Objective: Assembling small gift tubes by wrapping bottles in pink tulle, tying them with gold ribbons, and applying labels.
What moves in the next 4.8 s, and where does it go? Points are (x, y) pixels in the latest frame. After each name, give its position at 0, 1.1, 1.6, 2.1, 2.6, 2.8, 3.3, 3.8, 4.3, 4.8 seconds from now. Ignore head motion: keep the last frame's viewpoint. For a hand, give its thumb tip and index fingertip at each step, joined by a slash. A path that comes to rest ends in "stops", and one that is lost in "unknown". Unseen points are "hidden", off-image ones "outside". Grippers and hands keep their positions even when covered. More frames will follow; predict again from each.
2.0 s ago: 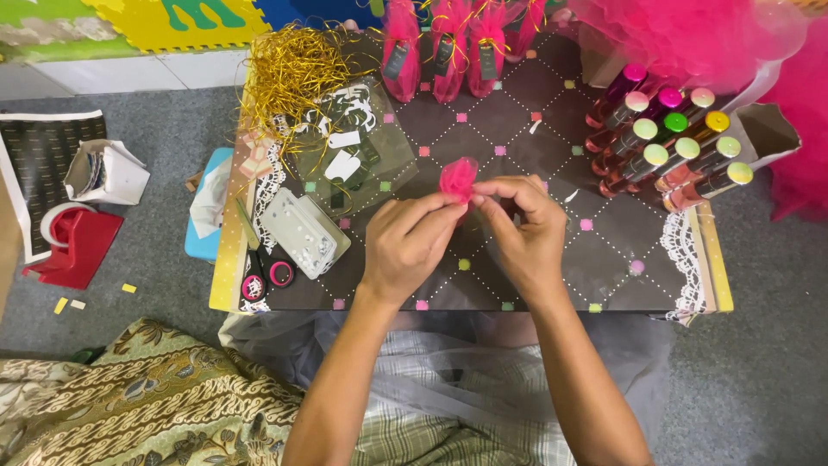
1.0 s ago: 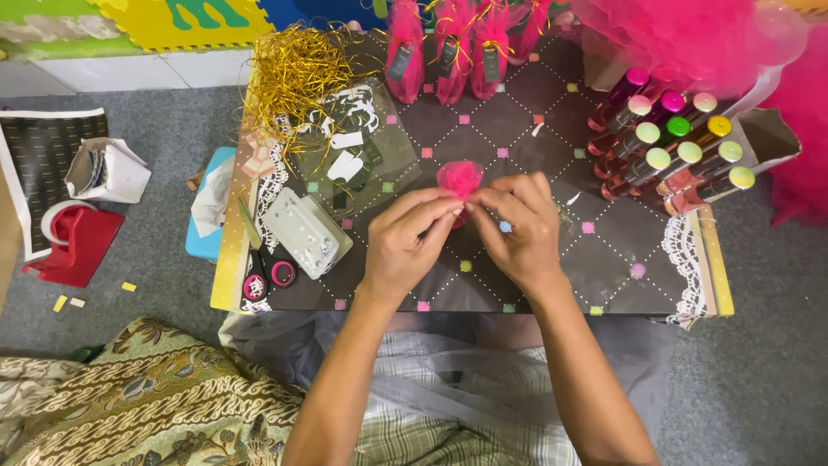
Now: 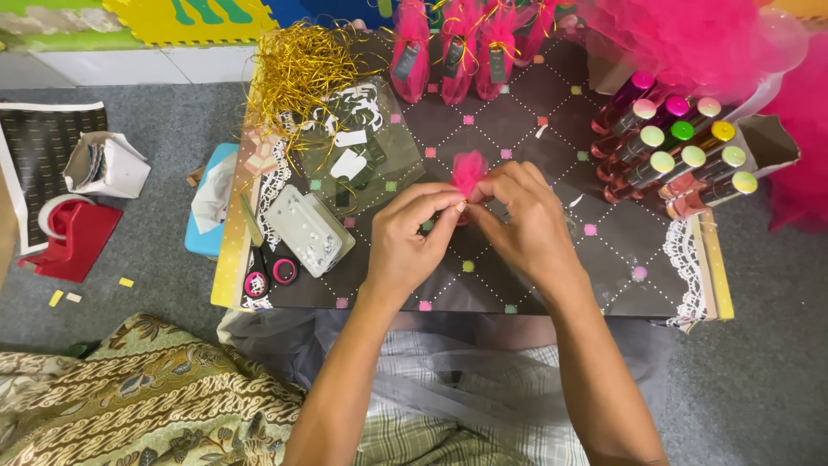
gold ribbon tie: (466, 201) (483, 195) (482, 192) (485, 192) (472, 195) (461, 190) stops
left hand: (457, 202)/(465, 198) (438, 195)/(442, 189) (431, 194)/(434, 190) (444, 205)/(444, 193) (431, 210)/(430, 185) (409, 220)/(416, 188) (307, 219)/(308, 193) (319, 194)/(319, 179) (346, 172)/(351, 156) (319, 157)/(323, 162)
right hand: (468, 207)/(473, 200) (510, 192)/(506, 197) (512, 194)/(508, 197) (504, 194)/(504, 192) (529, 193)/(519, 192) (540, 197)/(537, 198) (444, 250)/(444, 249) (370, 208)/(365, 192) (373, 191)/(361, 151) (335, 172)/(322, 154)

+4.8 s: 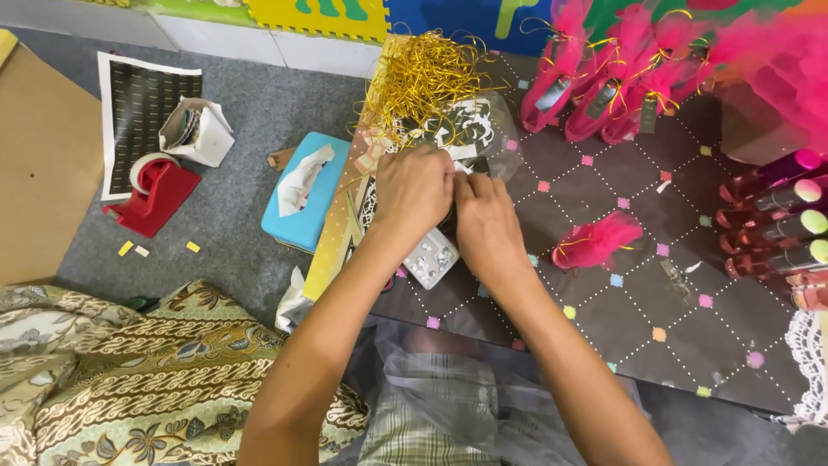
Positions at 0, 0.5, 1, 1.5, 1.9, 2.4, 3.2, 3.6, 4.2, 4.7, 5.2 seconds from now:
black label tag with white back: hidden hidden hidden (464, 178) (478, 182) (496, 187) (501, 202) (499, 200) (511, 202) (495, 205) (499, 218)
black label tag with white back: (456, 178) (456, 178) (456, 178) (456, 178) (456, 178) (461, 165) (468, 190) (473, 187) (471, 175) (467, 174) (479, 178)
left hand: (446, 175)/(447, 180) (431, 170)/(445, 144) (434, 170)/(447, 147) (436, 167)/(452, 148) (440, 167)/(453, 153) (457, 177)/(472, 159) (460, 196)/(468, 182) (454, 191)/(474, 173) (456, 183)/(473, 162) (460, 179)/(475, 168) (468, 181)/(477, 176)
right hand: (465, 194)/(454, 173) (475, 187)/(465, 154) (476, 181)/(460, 158) (476, 181)/(470, 174) (482, 191)/(482, 185) (496, 200)/(493, 189) (503, 204)/(497, 194) (498, 205)/(498, 192) (506, 197)/(508, 197) (518, 197)/(496, 193) (504, 213)/(498, 209)

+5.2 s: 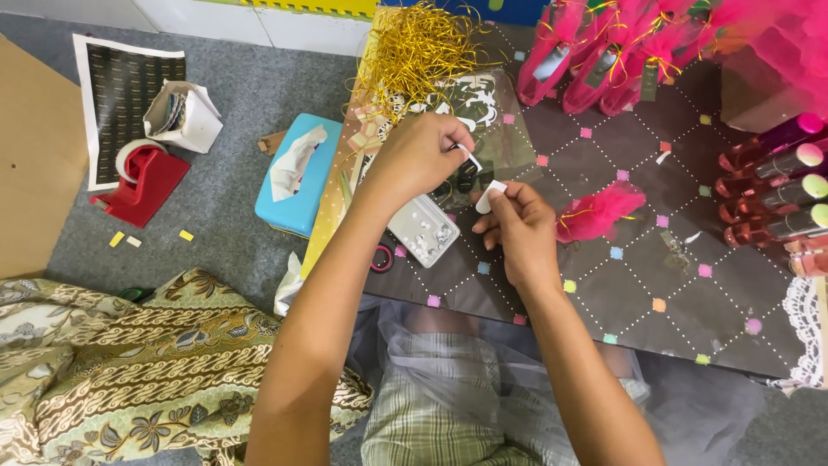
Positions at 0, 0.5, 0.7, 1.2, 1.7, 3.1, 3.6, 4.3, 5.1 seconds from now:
black label tag with white back: (490, 197) (491, 214) (492, 212) (508, 181) (475, 254) (484, 259) (490, 269) (498, 274) (501, 277)
black label tag with white back: (470, 157) (468, 181) (463, 156) (441, 151) hidden hidden hidden hidden hidden
left hand: (458, 159)/(468, 154) (456, 175)/(471, 181) (457, 164)/(469, 156) (438, 160)/(454, 159) (475, 179)/(485, 180) (476, 181)/(483, 187) (474, 179)/(483, 187) (453, 202)/(478, 200) (470, 210)/(477, 217)
right hand: (495, 191)/(490, 187) (494, 213)/(488, 207) (495, 212)/(488, 206) (519, 182)/(513, 176) (480, 253)/(475, 245) (490, 256)/(485, 246) (496, 266)/(490, 255) (503, 271)/(499, 262) (508, 274)/(501, 263)

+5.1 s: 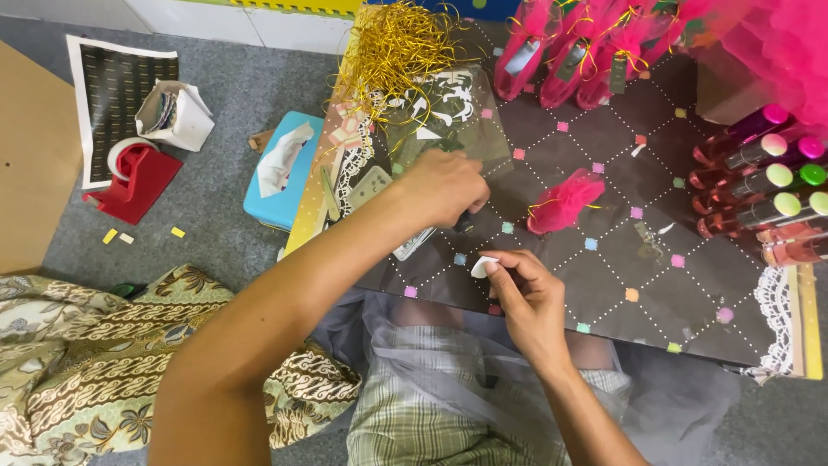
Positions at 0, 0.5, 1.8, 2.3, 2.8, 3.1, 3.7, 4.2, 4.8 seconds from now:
black label tag with white back: (484, 267) (488, 268) (491, 275) (488, 276) (488, 278) (487, 273) (398, 298) (368, 329) (389, 310)
black label tag with white back: (463, 220) (457, 230) (466, 168) (464, 158) (457, 138) stops
gray hole punch: (395, 217) (395, 217) (395, 217) (395, 217) (395, 217) (395, 217) (395, 217) (370, 211) (464, 285)
left hand: (457, 203)/(464, 209) (443, 209)/(452, 214) (437, 168)/(447, 167) (438, 168)/(444, 174) (439, 184)/(444, 166) (462, 181)/(466, 160) (400, 307)/(399, 296) (374, 334)/(366, 320) (381, 320)/(386, 294)
right hand: (490, 263)/(484, 253) (493, 265)/(487, 256) (496, 275)/(490, 265) (492, 273)/(486, 263) (492, 275)/(486, 265) (495, 270)/(491, 258) (412, 299)/(412, 291) (387, 204)/(406, 205) (491, 282)/(473, 256)

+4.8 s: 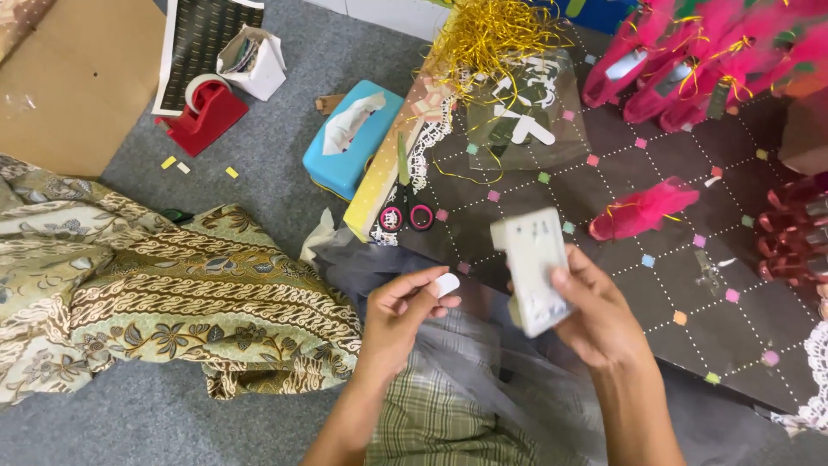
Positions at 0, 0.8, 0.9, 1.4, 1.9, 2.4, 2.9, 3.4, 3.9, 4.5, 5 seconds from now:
black label tag with white back: (444, 285) (522, 321) (525, 324) (537, 331) (539, 334) (542, 336) (543, 338) (541, 327) (465, 300) (440, 275) (525, 291)
gray hole punch: (534, 271) (559, 349) (562, 353) (571, 360) (572, 360) (572, 361) (570, 357) (576, 361) (528, 270) (437, 178) (452, 188)
left hand: (435, 293)/(442, 270) (512, 332)/(513, 310) (516, 335)/(517, 312) (525, 343)/(527, 320) (532, 345)/(534, 324) (534, 347)/(537, 326) (538, 349)/(543, 325) (524, 341)/(525, 318) (442, 306)/(441, 298) (423, 289)/(434, 279) (504, 300)/(510, 285)
right hand: (555, 277)/(536, 250) (578, 376)/(573, 315) (580, 379)/(575, 319) (589, 384)/(583, 325) (588, 385)/(581, 325) (589, 382)/(582, 329) (588, 372)/(584, 324) (593, 385)/(590, 328) (539, 277)/(546, 235) (439, 174)/(464, 165) (548, 267)/(536, 255)

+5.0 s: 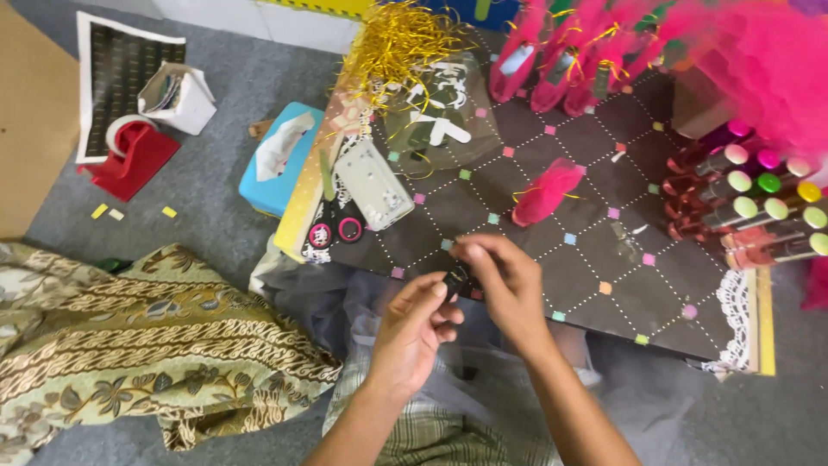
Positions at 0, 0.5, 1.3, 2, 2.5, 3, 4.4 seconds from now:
black label tag with white back: (457, 280) (562, 282) (593, 221) (582, 225) (583, 224) (587, 223) hidden
left hand: (439, 291)/(445, 276) (554, 296)/(559, 282) (605, 214)/(587, 203) (592, 214)/(587, 204) (586, 215)/(581, 204) (589, 215)/(586, 201) (593, 204)/(583, 196)
right hand: (472, 253)/(461, 244) (565, 294)/(567, 281) (599, 231)/(594, 217) (577, 233)/(573, 204) (577, 231)/(573, 207) (579, 237)/(580, 201) (591, 220)/(588, 200)

